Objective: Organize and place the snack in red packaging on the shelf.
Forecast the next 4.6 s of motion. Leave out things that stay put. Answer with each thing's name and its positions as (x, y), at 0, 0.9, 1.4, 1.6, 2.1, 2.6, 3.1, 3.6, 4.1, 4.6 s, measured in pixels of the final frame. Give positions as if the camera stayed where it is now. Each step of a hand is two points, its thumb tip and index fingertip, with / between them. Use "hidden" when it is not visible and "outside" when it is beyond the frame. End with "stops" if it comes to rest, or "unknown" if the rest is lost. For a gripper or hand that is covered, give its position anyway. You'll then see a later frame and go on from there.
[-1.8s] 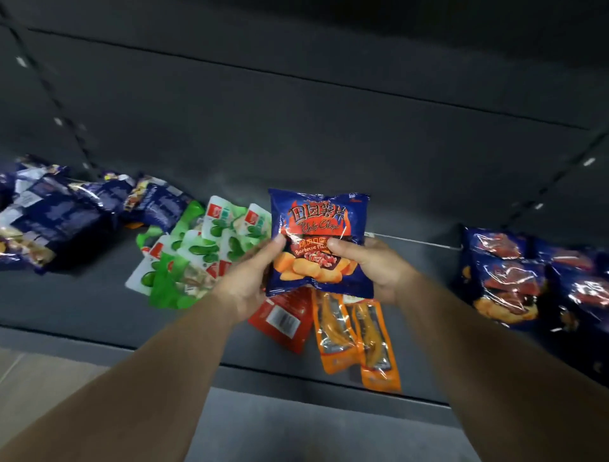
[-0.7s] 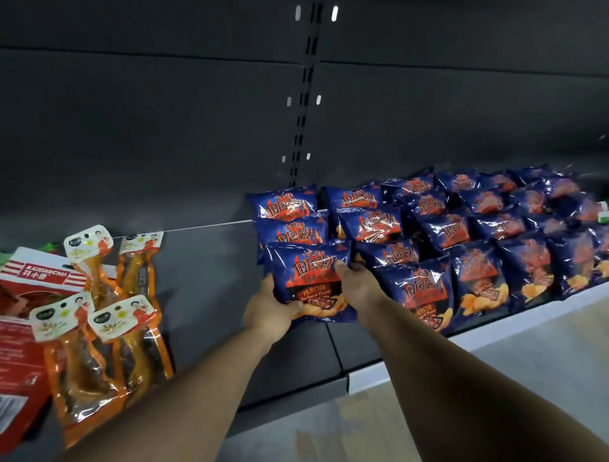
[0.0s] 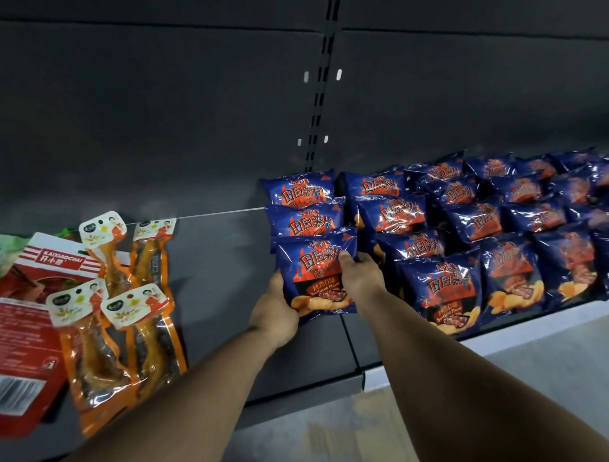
left hand: (300, 304)/(290, 268) (274, 292)/(246, 253) (183, 289)/(177, 266) (99, 301)/(105, 292) outside outside outside outside outside outside
right hand: (344, 245)/(345, 252) (347, 232)/(343, 253) (226, 248)/(230, 267) (141, 271)/(155, 289) outside/(2, 309) outside outside outside outside outside

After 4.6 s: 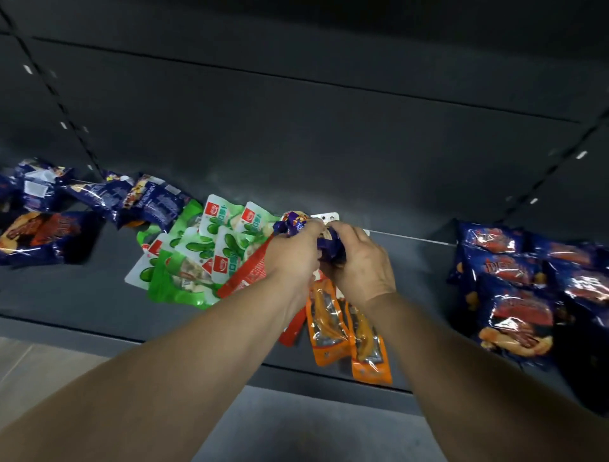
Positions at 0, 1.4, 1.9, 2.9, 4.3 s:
blue and red chip bag: (312, 238) (359, 272) (385, 279) (519, 354) (546, 367)
left hand: (320, 220)/(319, 236) (327, 219)/(336, 228) (373, 279)/(369, 268) (514, 350)/(476, 319) (552, 351)/(481, 300)
right hand: (317, 257)/(327, 219) (372, 274)/(368, 271) (401, 284)/(398, 284) (527, 343)/(530, 344) (577, 342)/(597, 332)

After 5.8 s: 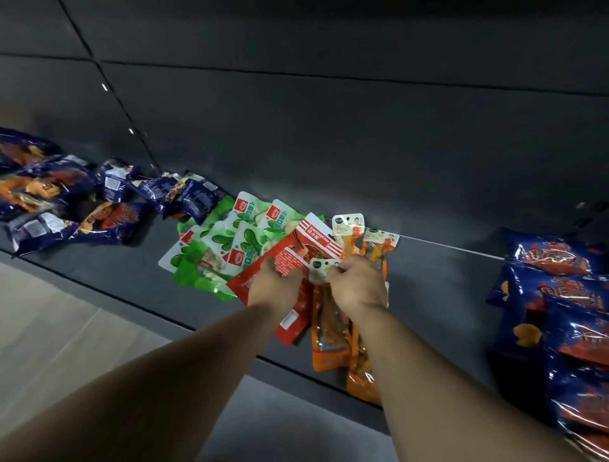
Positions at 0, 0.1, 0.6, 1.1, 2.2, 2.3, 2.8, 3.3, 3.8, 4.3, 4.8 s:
blue and red chip bag: (195, 196) (195, 196) (195, 196) (181, 195) (212, 213) (229, 219) (238, 243) (317, 291) (400, 326) (425, 312) (446, 248)
left hand: (295, 264)/(282, 256) (271, 257)/(251, 246) (169, 203)/(167, 213) (161, 193)/(164, 198) (165, 174)/(170, 191) (178, 187)/(184, 204) (216, 239)/(237, 233) (306, 291)/(305, 269) (399, 332)/(392, 303) (415, 324)/(402, 295) (428, 257)/(423, 245)
right hand: (333, 258)/(337, 263) (313, 255)/(318, 259) (240, 236)/(238, 244) (226, 260)/(223, 264) (209, 220)/(217, 222) (219, 221)/(221, 223) (224, 239)/(244, 240) (325, 268)/(333, 268) (423, 307)/(429, 311) (467, 296)/(466, 304) (424, 305)/(462, 310)

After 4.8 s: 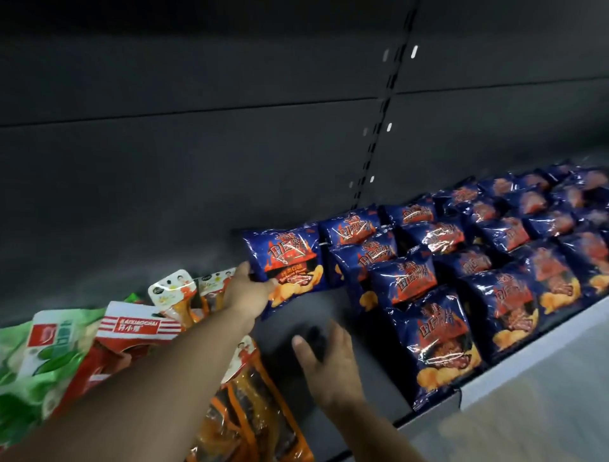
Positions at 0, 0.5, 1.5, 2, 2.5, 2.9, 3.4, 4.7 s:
left hand: (276, 280)/(265, 270) (269, 279)/(260, 269) (227, 315)/(190, 295) (19, 390)/outside outside outside outside outside
right hand: (295, 335)/(324, 313) (300, 322)/(334, 300) (261, 326)/(288, 297) (119, 364)/(157, 331) outside/(72, 374) outside/(29, 399) outside (28, 435)/(91, 350)

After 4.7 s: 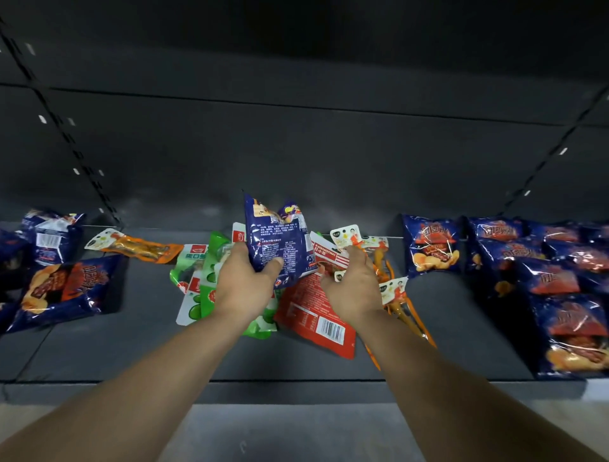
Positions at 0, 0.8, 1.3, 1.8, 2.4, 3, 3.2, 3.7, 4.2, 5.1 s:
blue and red chip bag: (278, 240) (310, 252) (338, 242) (326, 252) (297, 253) (317, 279) (315, 289) (323, 291) (364, 299) (453, 270)
left hand: (277, 253)/(263, 249) (308, 266)/(301, 255) (285, 231)/(296, 246) (306, 272)/(319, 268) (296, 258)/(291, 251) (314, 267)/(305, 264) (295, 240)/(305, 249) (298, 248)/(302, 252) (337, 247)/(344, 254) (443, 275)/(425, 255)
right hand: (321, 270)/(346, 241) (345, 242)/(335, 261) (350, 260)/(334, 267) (311, 276)/(286, 298) (360, 254)/(346, 273) (320, 279)/(327, 268) (319, 287)/(324, 274) (328, 291)/(331, 278) (372, 298)/(372, 287) (465, 285)/(482, 275)

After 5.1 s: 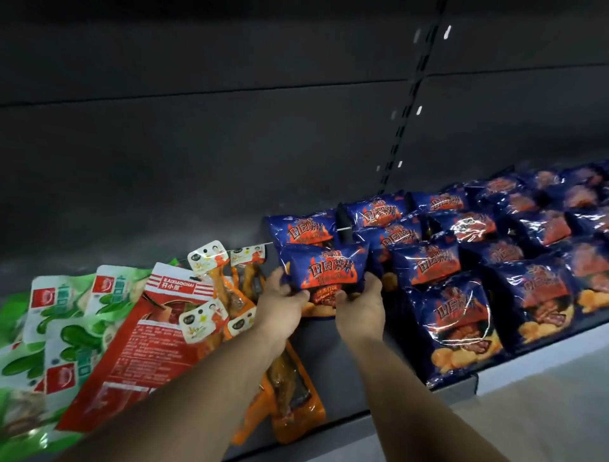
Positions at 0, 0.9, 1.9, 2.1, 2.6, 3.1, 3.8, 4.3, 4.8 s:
blue and red chip bag: outside outside outside outside outside outside outside (143, 298) (190, 351)
left hand: (307, 289)/(291, 265) (303, 294)/(281, 277) outside outside outside outside outside (83, 326)/(117, 327) (150, 374)/(173, 348)
right hand: (341, 291)/(362, 272) (336, 278)/(342, 264) outside outside outside outside outside (140, 300)/(157, 292) (200, 349)/(202, 331)

